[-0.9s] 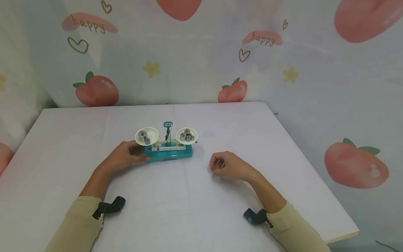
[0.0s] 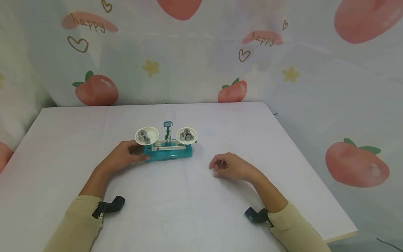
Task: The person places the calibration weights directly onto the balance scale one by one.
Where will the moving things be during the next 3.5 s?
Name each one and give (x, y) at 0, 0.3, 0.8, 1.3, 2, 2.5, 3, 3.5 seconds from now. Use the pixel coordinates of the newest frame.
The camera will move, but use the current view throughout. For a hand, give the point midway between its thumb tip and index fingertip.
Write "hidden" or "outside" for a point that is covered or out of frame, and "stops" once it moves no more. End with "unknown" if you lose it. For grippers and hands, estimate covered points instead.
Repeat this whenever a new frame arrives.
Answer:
small metal calibration weight: (212, 170) (212, 163) (209, 152) (201, 145) (192, 139) stops
right hand: (220, 171) (220, 163) (218, 154) (209, 146) (199, 139) stops

